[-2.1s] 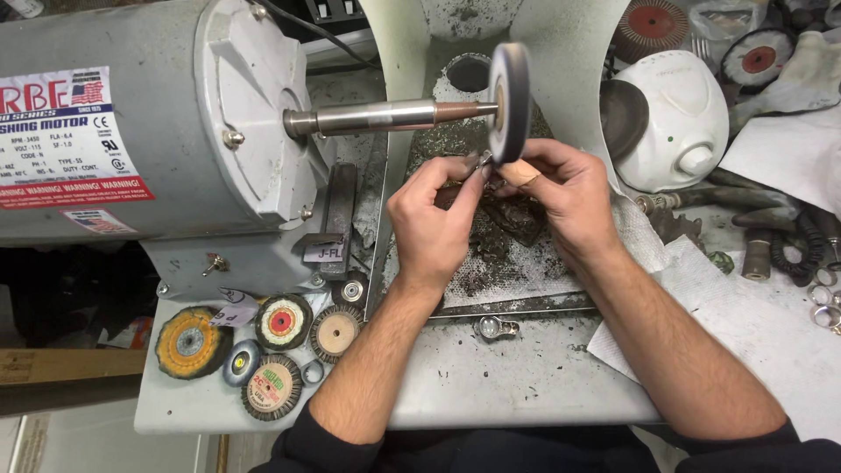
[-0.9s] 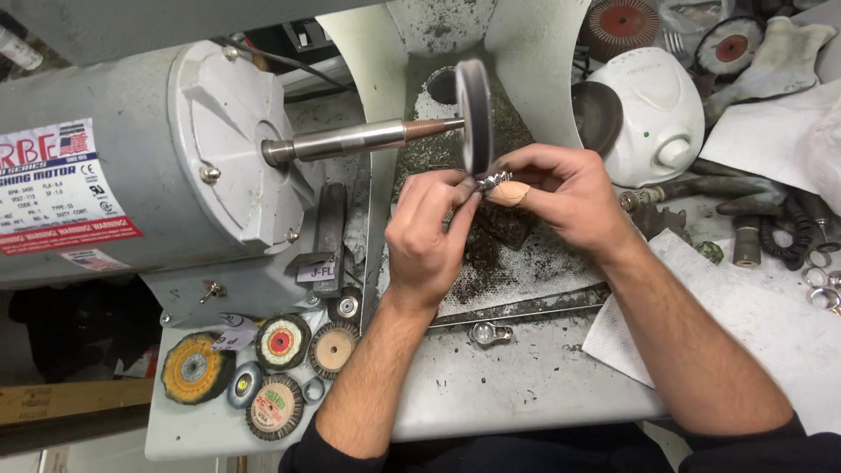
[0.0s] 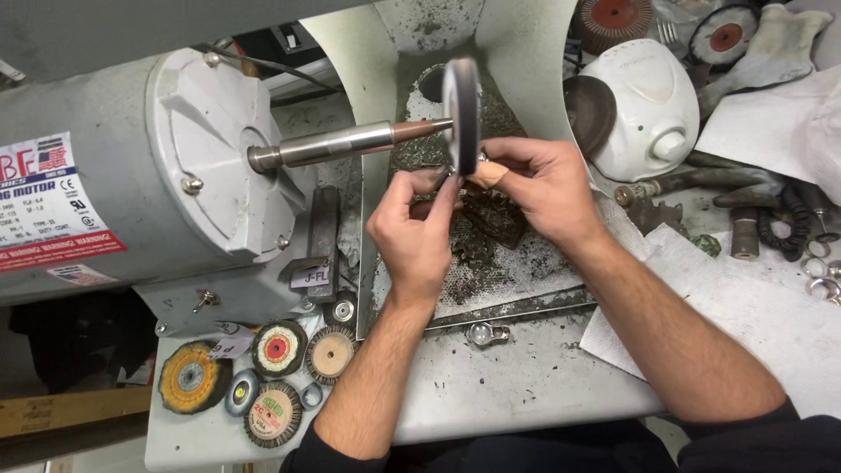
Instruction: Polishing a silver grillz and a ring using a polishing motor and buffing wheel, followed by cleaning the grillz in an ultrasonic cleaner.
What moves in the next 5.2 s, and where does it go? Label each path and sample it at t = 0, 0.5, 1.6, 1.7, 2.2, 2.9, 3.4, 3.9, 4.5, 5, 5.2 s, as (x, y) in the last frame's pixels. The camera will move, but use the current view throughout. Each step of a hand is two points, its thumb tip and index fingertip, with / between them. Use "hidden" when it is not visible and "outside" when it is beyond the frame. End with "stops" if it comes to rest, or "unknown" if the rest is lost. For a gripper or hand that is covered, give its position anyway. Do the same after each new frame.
silver metal link watch band: (476, 160) (485, 155) (482, 164) (457, 176) (477, 164) (461, 181) (490, 164) (482, 189) (474, 184) (455, 178) (464, 183)
left hand: (452, 178)/(444, 184) (460, 173)/(451, 188) (465, 184)/(454, 169) (459, 187)/(448, 171) (460, 182)/(449, 170) (449, 195)/(443, 191) (470, 177)/(461, 178) (472, 203)/(461, 211) (461, 185)/(455, 180) (448, 185)/(443, 183) (456, 181)/(451, 181)
right hand: (468, 165)/(468, 144) (478, 169)/(475, 148) (478, 172)/(478, 152) (469, 172)/(470, 152) (471, 168)/(471, 146) (463, 190)/(465, 171) (485, 176)/(489, 156) (497, 212)/(497, 166) (491, 206)/(480, 197) (474, 200)/(467, 188) (481, 199)/(474, 186)

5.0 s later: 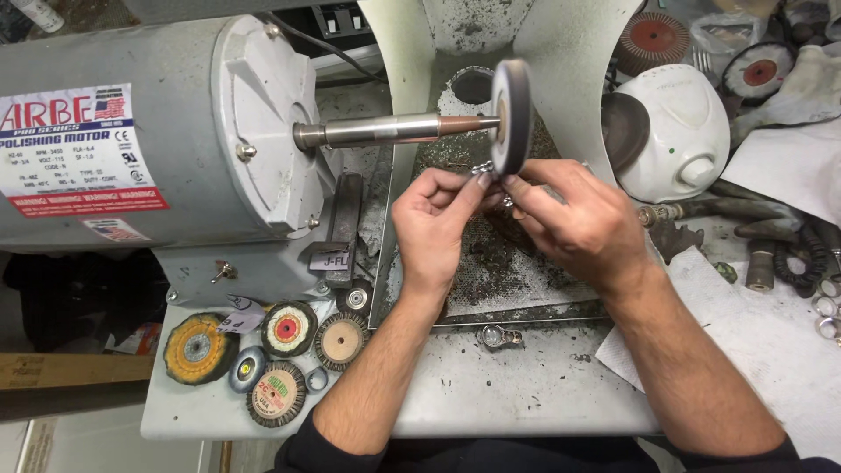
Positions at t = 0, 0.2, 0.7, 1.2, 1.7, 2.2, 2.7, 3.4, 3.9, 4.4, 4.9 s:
silver metal link watch band: (491, 173) (499, 179) (487, 176) (490, 178) (492, 179) (521, 166) (517, 165) (497, 171) (499, 185) (481, 187) (502, 178)
left hand: (482, 180)/(476, 178) (490, 177)/(484, 177) (478, 178)/(471, 181) (476, 193)/(454, 185) (469, 199)/(461, 203) (493, 181)/(484, 191) (491, 184)/(486, 196) (490, 193)/(488, 205) (510, 222)/(484, 194) (485, 214)/(471, 180) (504, 196)/(493, 174)
right hand: (510, 196)/(504, 184) (517, 196)/(511, 183) (503, 191)/(498, 178) (499, 192)/(508, 181) (513, 190)/(521, 186) (533, 164)/(554, 174) (527, 162)/(549, 165) (508, 167)/(536, 165) (504, 187)/(525, 177) (507, 202)/(509, 161) (529, 172)/(526, 156)

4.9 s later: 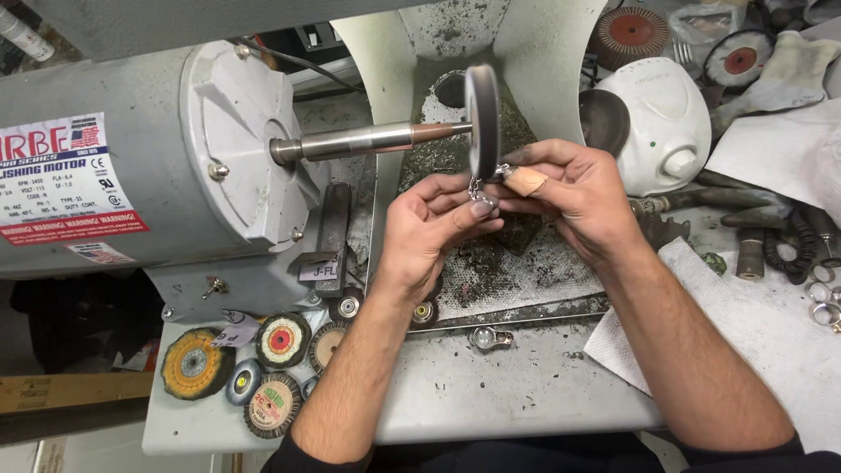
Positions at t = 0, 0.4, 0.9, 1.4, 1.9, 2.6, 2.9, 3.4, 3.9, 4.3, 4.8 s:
silver metal link watch band: (484, 184) (474, 188) (484, 190) (479, 195) (473, 208) (468, 225) (467, 221) (468, 223) (473, 240) (481, 233) (482, 208)
left hand: (485, 203)/(475, 180) (483, 209)/(469, 184) (497, 208)/(475, 191) (495, 211)/(462, 201) (491, 230)/(456, 215) (453, 226)/(455, 236) (448, 224)/(446, 217) (449, 213)/(465, 206) (450, 242)/(447, 239) (462, 231)/(461, 211) (475, 206)/(470, 192)
right hand: (510, 177)/(508, 160) (502, 169)/(499, 158) (510, 168)/(511, 159) (503, 174)/(501, 163) (495, 199)/(489, 186) (478, 248)/(469, 221) (485, 247)/(477, 236) (490, 244)/(487, 213) (477, 279)/(470, 243) (498, 253)/(494, 222) (496, 227)/(485, 207)

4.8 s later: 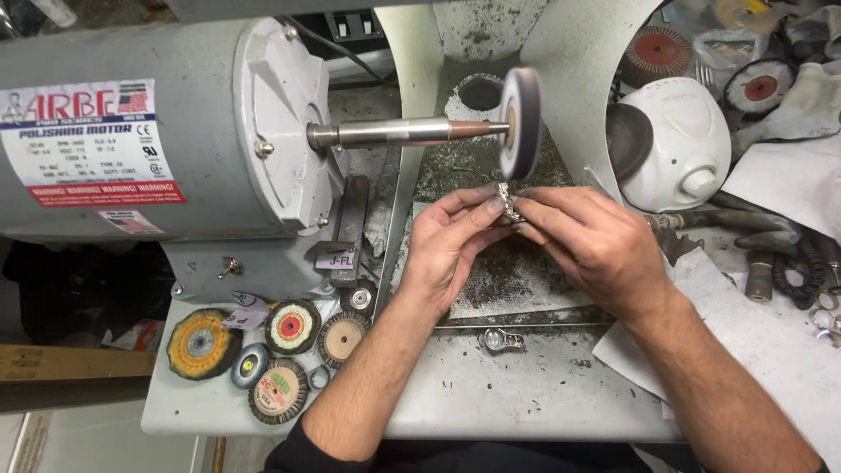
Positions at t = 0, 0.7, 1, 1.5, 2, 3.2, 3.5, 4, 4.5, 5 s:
silver metal link watch band: (507, 205) (521, 198) (516, 200) (494, 220) (488, 204) (521, 196) (527, 196) (509, 201) (518, 196) (506, 204)
left hand: (500, 203)/(495, 190) (507, 197)/(502, 185) (501, 197)/(500, 184) (482, 207)/(479, 206) (477, 199)/(474, 192) (516, 184)/(503, 194) (519, 186)/(501, 198) (502, 187)/(481, 199) (510, 185)/(489, 197) (493, 193)/(473, 204)
right hand: (522, 224)/(513, 204) (537, 212)/(527, 191) (534, 217)/(524, 195) (515, 218)/(512, 193) (504, 198)/(503, 184) (534, 180)/(540, 163) (537, 181)/(544, 162) (518, 185)/(526, 165) (525, 183)/(532, 161) (514, 184)/(521, 164)

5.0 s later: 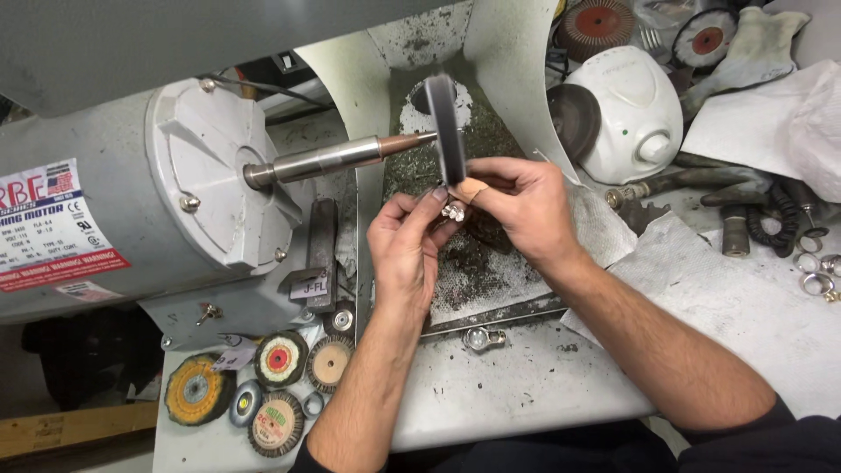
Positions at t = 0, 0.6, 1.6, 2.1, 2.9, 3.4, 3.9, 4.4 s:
silver metal link watch band: (453, 202) (438, 200) (450, 186) (447, 189) (447, 191) (448, 189) (454, 187) (467, 183)
left hand: (439, 194)/(422, 207) (429, 195)/(422, 186) (435, 179)/(436, 186) (430, 178)/(432, 187) (431, 178)/(431, 193) (426, 199)/(428, 181) (435, 189)/(430, 190) (445, 186)/(434, 194)
right hand: (456, 182)/(460, 161) (461, 196)/(458, 168) (484, 175)/(491, 172) (479, 179)/(488, 178) (476, 191)/(472, 170) (477, 184)/(477, 177) (481, 183)/(487, 177) (485, 184)/(497, 179)

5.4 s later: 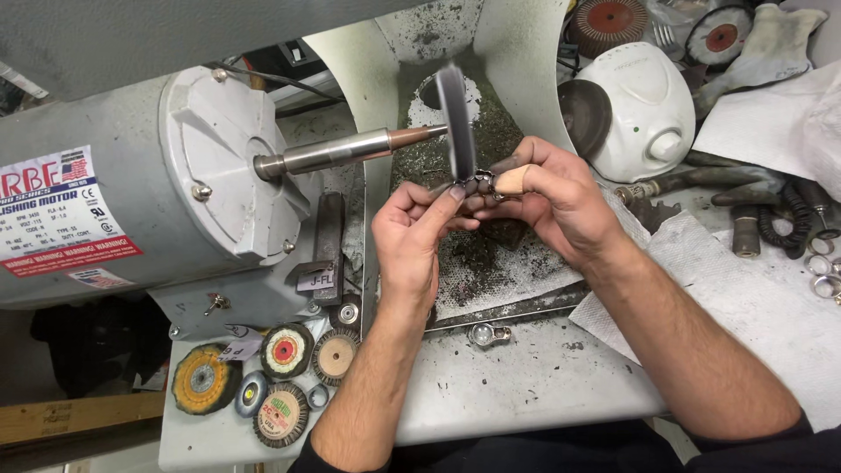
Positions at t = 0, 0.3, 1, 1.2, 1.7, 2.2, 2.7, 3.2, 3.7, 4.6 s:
left hand: (460, 192)/(445, 200) (459, 193)/(445, 203) (458, 190)/(449, 196) (452, 192)/(444, 186) (456, 188)/(443, 182) (462, 186)/(445, 182) (452, 187)/(435, 186) (464, 195)/(449, 190) (456, 188)/(444, 180) (462, 185)/(449, 174)
right hand: (499, 184)/(502, 176) (497, 171)/(502, 170) (496, 188)/(481, 177) (493, 189)/(485, 180) (493, 182)/(496, 175) (493, 188)/(504, 179) (485, 183)/(495, 174) (495, 196)/(488, 176) (489, 194)/(484, 182) (488, 185)/(492, 176)

